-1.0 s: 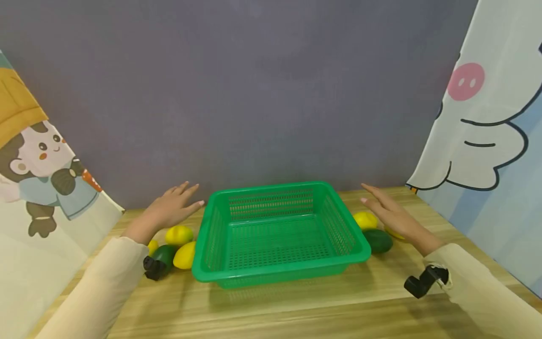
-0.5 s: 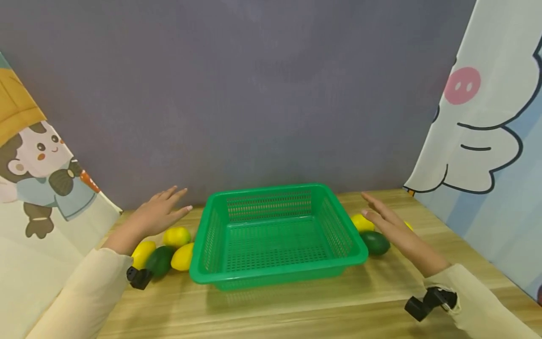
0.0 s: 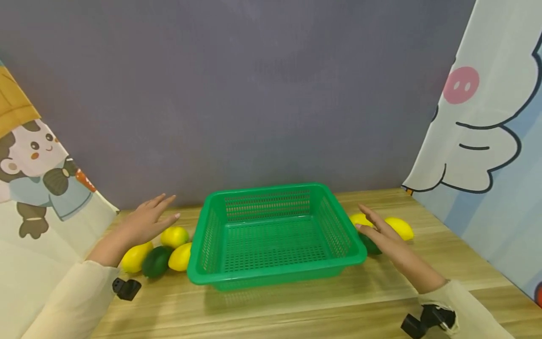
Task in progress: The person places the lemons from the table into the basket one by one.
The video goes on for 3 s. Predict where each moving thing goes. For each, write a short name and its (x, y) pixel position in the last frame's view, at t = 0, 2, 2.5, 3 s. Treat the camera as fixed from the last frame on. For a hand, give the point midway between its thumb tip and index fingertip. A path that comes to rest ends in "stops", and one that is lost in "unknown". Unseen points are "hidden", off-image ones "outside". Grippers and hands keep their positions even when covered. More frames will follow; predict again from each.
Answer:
left hand: (178, 207) (148, 236) (147, 243) (147, 245)

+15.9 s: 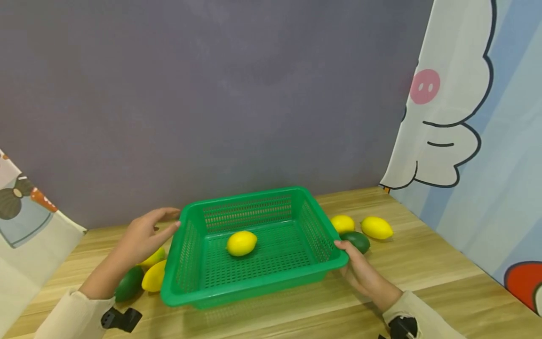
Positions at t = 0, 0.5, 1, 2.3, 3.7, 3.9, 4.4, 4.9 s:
left hand: (180, 219) (170, 232) (162, 238) (138, 257) (137, 268) stops

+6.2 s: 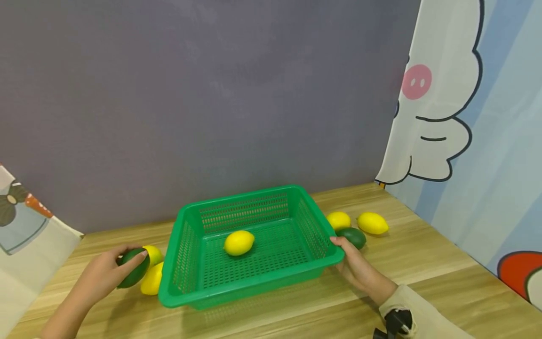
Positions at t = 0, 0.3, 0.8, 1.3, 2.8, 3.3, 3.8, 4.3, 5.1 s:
dark green lemon: (132, 267) (142, 262) (148, 260) (149, 255) (188, 220) (194, 214) (203, 210) (220, 206) (240, 219)
left hand: (143, 253) (154, 248) (162, 246) (161, 241) (200, 209) (208, 204) (218, 200) (235, 198) (257, 216)

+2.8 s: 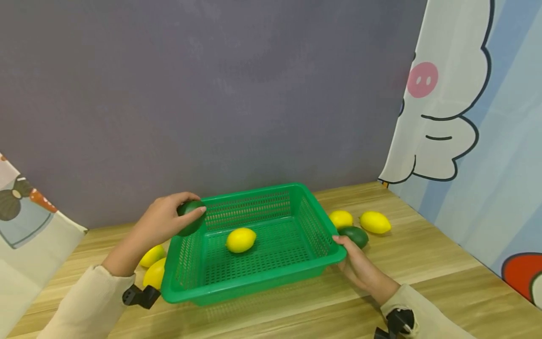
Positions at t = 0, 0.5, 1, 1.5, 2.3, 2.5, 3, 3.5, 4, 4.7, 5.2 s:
dark green lemon: (190, 218) (196, 211) (205, 207) (222, 204) (242, 217) (246, 224) (255, 238) (260, 245) (261, 252) (258, 255) (256, 256)
left hand: (202, 207) (210, 201) (220, 197) (237, 196) (259, 214) (264, 221) (274, 239) (275, 252) (276, 259) (273, 262) (271, 262)

